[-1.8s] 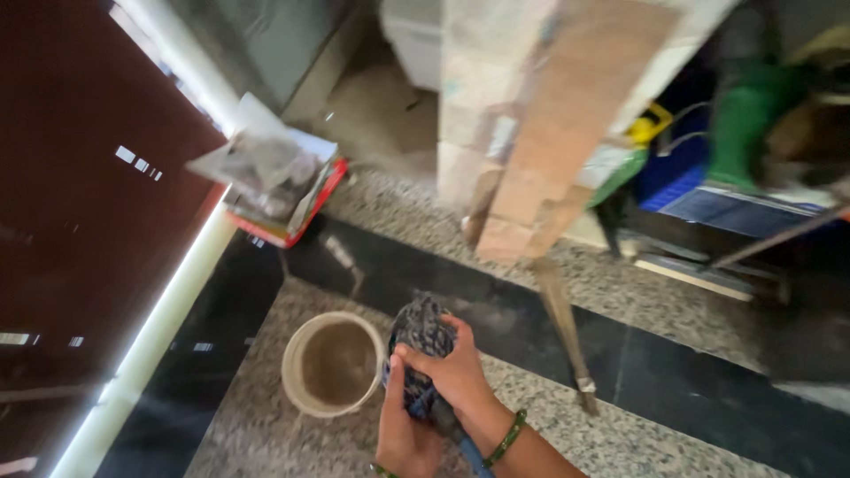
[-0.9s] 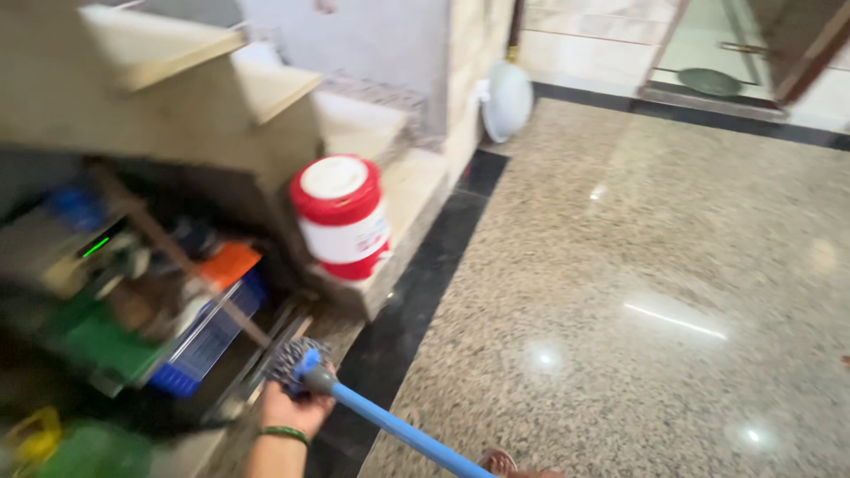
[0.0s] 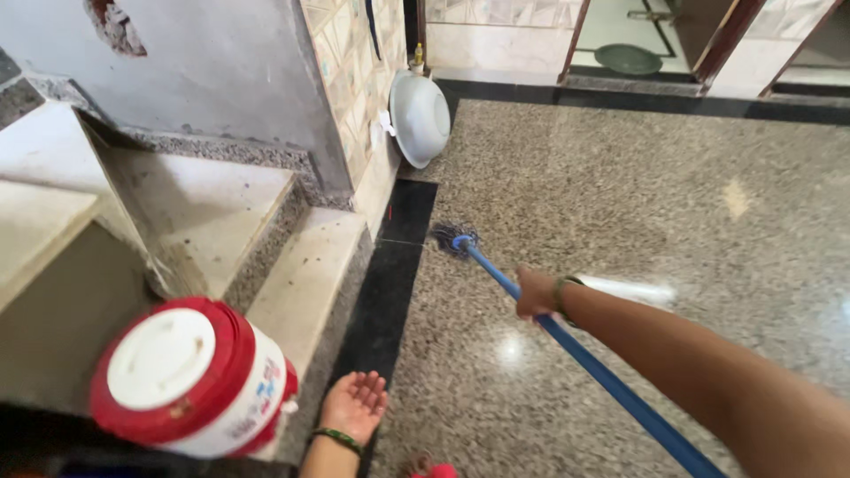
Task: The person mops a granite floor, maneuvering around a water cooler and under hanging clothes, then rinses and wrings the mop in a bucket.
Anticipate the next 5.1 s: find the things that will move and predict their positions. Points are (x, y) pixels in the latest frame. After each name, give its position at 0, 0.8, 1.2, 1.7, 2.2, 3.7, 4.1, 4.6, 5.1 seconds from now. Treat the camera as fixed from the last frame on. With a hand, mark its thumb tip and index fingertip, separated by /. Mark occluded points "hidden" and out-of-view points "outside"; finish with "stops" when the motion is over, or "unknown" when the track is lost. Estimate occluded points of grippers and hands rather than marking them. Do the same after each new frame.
blue-handled string mop: (511, 289) (426, 219) (442, 150) (460, 183) (432, 132) (416, 123) (421, 112) (470, 119) (464, 125)
left hand: (352, 377)/(358, 379) (370, 232)/(376, 235) (375, 185)/(382, 190) (483, 214)/(498, 209) (445, 168)/(450, 171) (431, 163)/(433, 164) (431, 151)/(435, 151) (487, 120)/(490, 118) (471, 139)/(473, 137)
right hand: (522, 317)/(519, 293) (431, 267)/(432, 273) (452, 181)/(453, 181) (518, 228)/(520, 227) (452, 145)/(459, 153) (434, 117)/(441, 121) (433, 118)/(437, 124) (514, 153)/(522, 149) (473, 166)/(487, 166)

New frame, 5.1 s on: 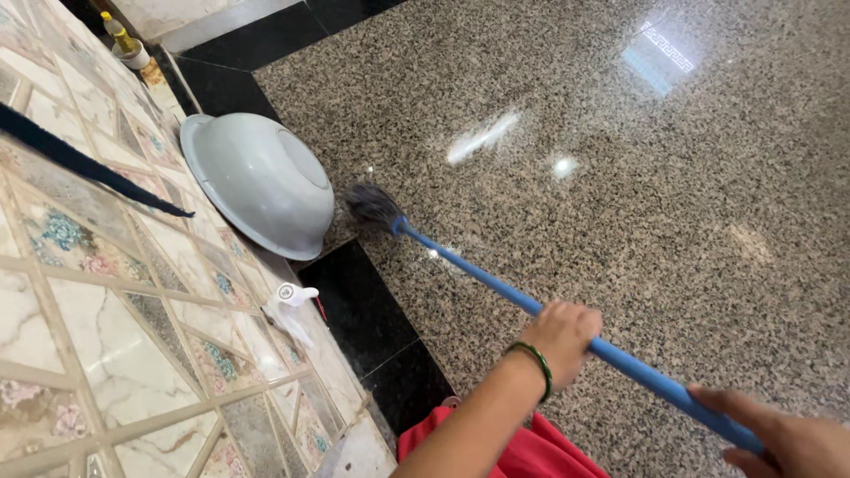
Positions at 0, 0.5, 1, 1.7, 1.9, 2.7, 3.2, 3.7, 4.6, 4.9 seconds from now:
blue-handled string mop: (511, 293) (475, 295) (434, 171) (436, 116) (497, 87) (568, 152) (448, 302) (613, 204) (586, 257) (492, 405)
left hand: (592, 345)/(590, 337) (536, 349)/(544, 334) (478, 267)/(474, 228) (439, 204)/(429, 190) (488, 159)/(484, 155) (608, 206)/(604, 210) (484, 428)/(495, 437) (618, 286)/(617, 294) (637, 352)/(629, 344) outside
right hand: (725, 455)/(694, 396) (618, 422)/(605, 387) (492, 268)/(489, 249) (422, 207)/(433, 211) (466, 168)/(472, 169) (522, 221)/(537, 222) (454, 424)/(452, 408) (576, 288)/(582, 280) (549, 334)/(564, 325) outside/(533, 477)

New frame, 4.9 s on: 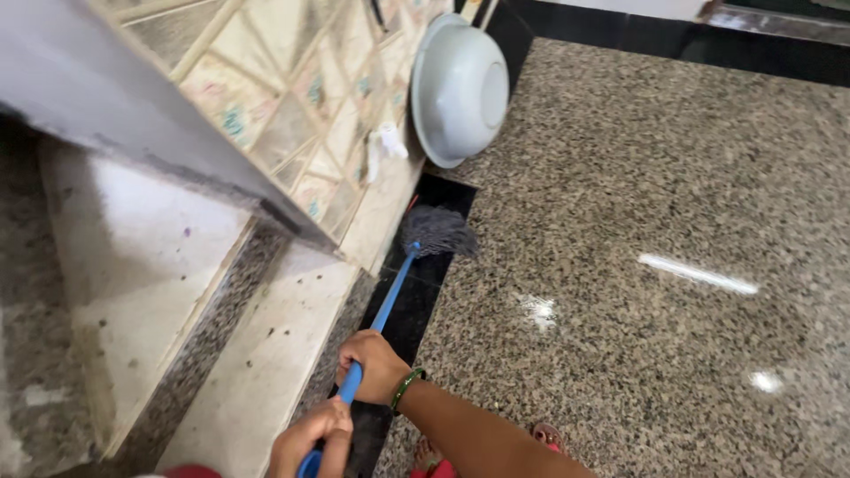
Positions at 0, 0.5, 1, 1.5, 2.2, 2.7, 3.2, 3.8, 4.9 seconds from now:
blue-handled string mop: (390, 297) (360, 343) (583, 331) (809, 413) (432, 427) (433, 402) (688, 365) (785, 421) (419, 360)
left hand: (346, 412)/(340, 428) (301, 469)/outside (561, 434)/(544, 450) (785, 451)/(751, 460) outside outside (628, 462)/(620, 461) outside outside
right hand: (340, 373)/(358, 367) (297, 443)/(314, 437) (505, 389)/(504, 382) (675, 389)/(686, 403) outside outside (578, 405)/(590, 402) (644, 410)/(657, 423) (404, 472)/(404, 461)

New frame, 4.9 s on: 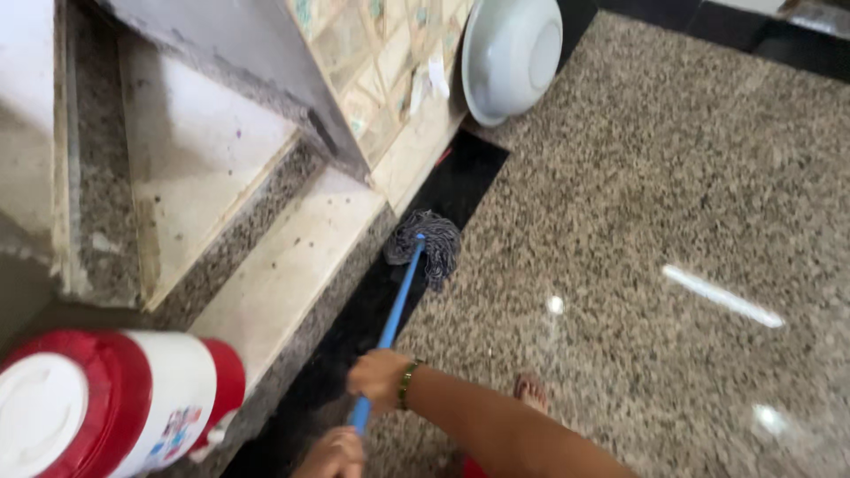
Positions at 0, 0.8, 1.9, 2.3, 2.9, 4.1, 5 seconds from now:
blue-handled string mop: (401, 299) (343, 380) outside (496, 375) outside (462, 426) (479, 348)
left hand: (362, 460)/(349, 462) outside outside outside outside outside (595, 354)/(580, 345)
right hand: (371, 404)/(373, 394) (342, 474)/(364, 457) outside (492, 410)/(498, 402) outside (547, 403)/(531, 403) (686, 390)/(690, 377)

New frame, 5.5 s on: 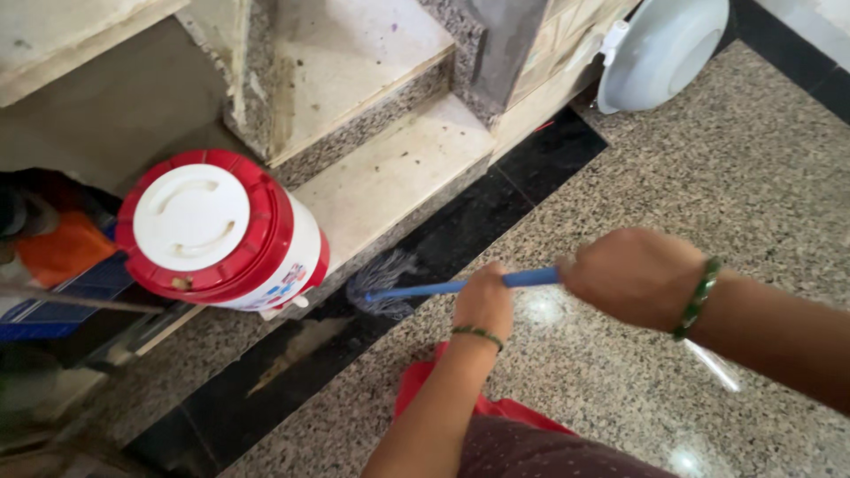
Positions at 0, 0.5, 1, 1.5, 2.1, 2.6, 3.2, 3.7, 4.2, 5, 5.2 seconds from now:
blue-handled string mop: (438, 288) (352, 381) (604, 331) (661, 329) (405, 379) (486, 286) (596, 224) (578, 303) outside (606, 302) (602, 271)
left hand: (513, 285)/(505, 281) (413, 369)/(389, 356) (680, 350)/(641, 328) (737, 364)/(706, 347) (441, 369)/(428, 360) (539, 309)/(513, 292) (600, 294)/(606, 277) (582, 365)/(584, 337) outside (584, 361)/(584, 331) (607, 349)/(614, 322)
right hand: (598, 290)/(596, 269) (481, 382)/(479, 378) outside/(840, 389) outside (556, 402)/(547, 393) (662, 323)/(664, 324) (667, 349)/(674, 352) outside/(684, 474) outside (574, 395)/(583, 384) (566, 327)/(564, 313)

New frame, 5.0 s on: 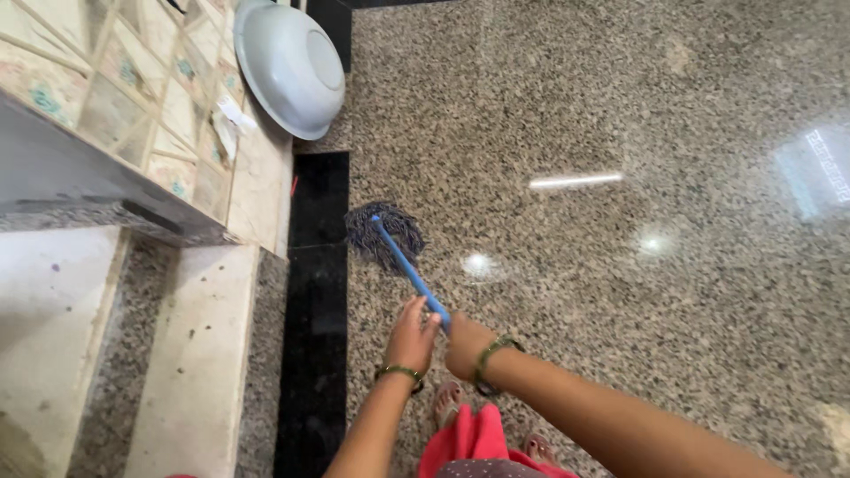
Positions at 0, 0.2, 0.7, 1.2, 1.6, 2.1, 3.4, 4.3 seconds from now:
blue-handled string mop: (405, 266) (374, 255) (359, 234) (424, 178) (601, 123) (748, 175) (483, 273) outside
left hand: (437, 315)/(423, 294) (379, 320)/(386, 288) (359, 318)/(362, 315) (403, 260)/(405, 260) (593, 184)/(589, 185) (720, 214)/(697, 221) (393, 323)/(395, 342) outside
right hand: (454, 344)/(457, 327) (393, 315)/(390, 303) (355, 332)/(346, 324) (395, 264)/(393, 262) (544, 196)/(546, 197) (646, 222)/(657, 233) (399, 335)/(407, 333) (782, 312)/(788, 332)

